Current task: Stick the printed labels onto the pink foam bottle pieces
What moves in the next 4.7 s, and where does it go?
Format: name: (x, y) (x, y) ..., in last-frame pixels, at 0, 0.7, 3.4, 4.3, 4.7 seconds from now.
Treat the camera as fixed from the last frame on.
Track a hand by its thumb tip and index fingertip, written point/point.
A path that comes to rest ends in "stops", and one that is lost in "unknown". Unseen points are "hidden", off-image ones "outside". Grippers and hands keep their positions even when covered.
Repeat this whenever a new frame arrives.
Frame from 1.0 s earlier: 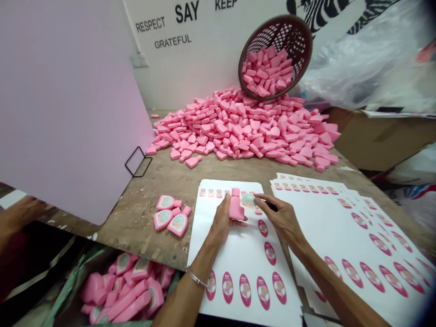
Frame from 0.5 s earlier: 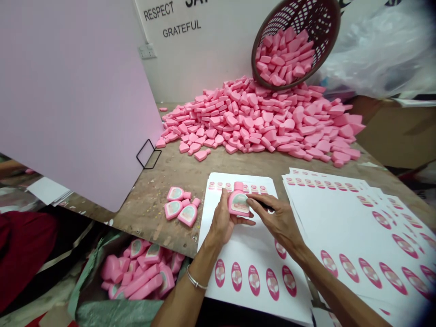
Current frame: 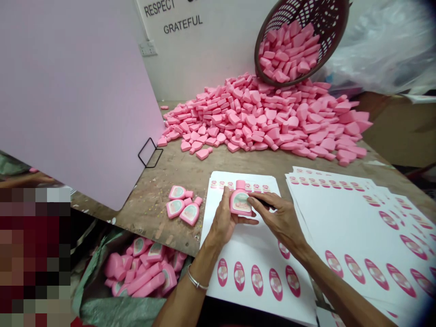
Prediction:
pink foam bottle: (240, 200) (234, 215) hidden hidden hidden
round green label: (241, 202) (234, 220) hidden hidden hidden
black tweezers: (266, 204) (244, 199) (217, 184) stops
left hand: (228, 186)/(250, 194) (246, 232)/(241, 213) (180, 161)/(184, 161) (185, 164)/(193, 163) (181, 162)/(188, 160)
right hand: (250, 200)/(247, 194) (229, 205)/(233, 186) unknown

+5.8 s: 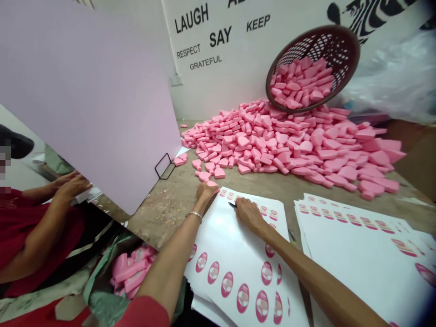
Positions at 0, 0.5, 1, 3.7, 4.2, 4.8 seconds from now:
black tweezers: (233, 205) (292, 264) (287, 281) hidden outside (251, 274)
white sheet with pink labels: (235, 254) (238, 261) (241, 263) (386, 257) (380, 282) (359, 277)
stack of printed label sheets: (232, 268) (242, 274) (243, 273) (246, 255) stops
pink foam bottle: (212, 184) (202, 220) (200, 246) (219, 259) (215, 254) (225, 269)
left hand: (213, 184)/(209, 183) (212, 222)/(209, 226) (208, 256)/(204, 260) (228, 259)/(223, 255) (227, 253)/(223, 251) (232, 265)/(233, 263)
right hand: (237, 207)/(235, 206) (280, 255)/(291, 255) (275, 263)/(287, 263) outside outside (269, 268)/(267, 274)

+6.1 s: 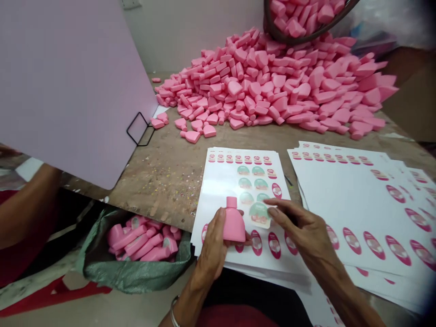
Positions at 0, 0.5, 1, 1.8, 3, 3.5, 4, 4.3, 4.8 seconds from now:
black tweezers: (283, 213) (263, 228) (260, 228) (259, 224) (251, 220) (223, 144) (194, 137) (229, 202) (287, 208)
round green label: (260, 214) (233, 227) (231, 226) (231, 226) (231, 225) hidden hidden hidden hidden
pink foam bottle: (191, 136) (191, 136) (191, 136) (191, 136) (191, 136) (191, 136) (189, 141) (218, 197) (248, 217)
left hand: (225, 210)/(236, 210) (213, 208)/(236, 212) (211, 208)/(235, 209) (231, 220)/(236, 212) (217, 213)/(234, 211) unknown
right hand: (267, 209)/(265, 205) (245, 222)/(239, 217) (242, 222)/(238, 218) (240, 221)/(236, 218) (227, 228)/(241, 203) (221, 140)/(223, 151) (184, 147)/(193, 143) (211, 208)/(210, 192) (283, 208)/(281, 207)

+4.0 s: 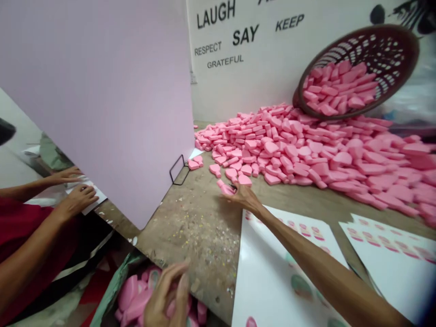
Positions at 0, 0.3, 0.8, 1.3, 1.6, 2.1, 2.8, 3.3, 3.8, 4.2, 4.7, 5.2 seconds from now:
black tweezers: (234, 188) (294, 297) outside outside outside outside outside outside outside (368, 326) (263, 189) (260, 201)
pink foam bottle: (226, 190) (270, 279) outside outside outside outside outside outside outside outside hidden hidden
round green label: (337, 323) (337, 323) (337, 323) (337, 323) (337, 323) outside outside outside outside outside hidden hidden
pink foam bottle: (245, 180) (245, 180) (245, 180) (245, 180) (245, 180) (245, 180) (245, 180) (245, 180) (245, 180) (245, 180) (245, 180) (249, 199)
right hand: (223, 197)/(230, 193) (270, 301)/(263, 270) outside/(367, 325) outside outside outside outside outside outside outside/(341, 288) (253, 197)/(261, 188) (246, 210)/(254, 202)

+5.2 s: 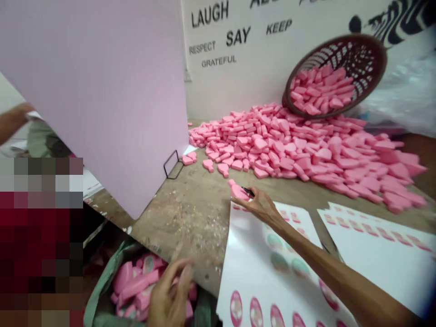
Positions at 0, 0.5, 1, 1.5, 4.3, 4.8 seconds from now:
black tweezers: (248, 192) (315, 271) (304, 267) (335, 272) hidden (291, 170)
pink foam bottle: (238, 191) (260, 281) (270, 270) (267, 267) hidden hidden
round green label: (279, 263) (279, 263) (279, 263) (296, 260) hidden hidden
bunch of pink foam bottles: hidden (310, 168) (310, 168) (310, 168) hidden (262, 174)
right hand: (235, 200)/(243, 193) (310, 269)/(304, 265) (298, 263)/(300, 269) (310, 263)/(315, 270) unknown

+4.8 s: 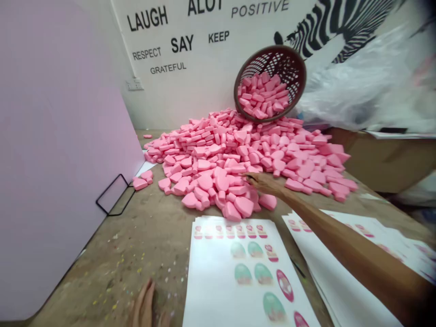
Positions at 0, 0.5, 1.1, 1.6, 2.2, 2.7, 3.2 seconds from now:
black tweezers: (251, 179) (272, 202) (317, 249) outside (311, 324) outside outside
pink foam bottle: (268, 201) (267, 201) (300, 244) outside outside outside outside
round green label: (273, 306) (273, 306) (273, 306) (273, 306) (273, 306) (287, 326) outside
right hand: (246, 172)/(247, 168) (267, 195)/(269, 190) (297, 260)/(299, 238) outside (304, 319)/(303, 320) outside outside

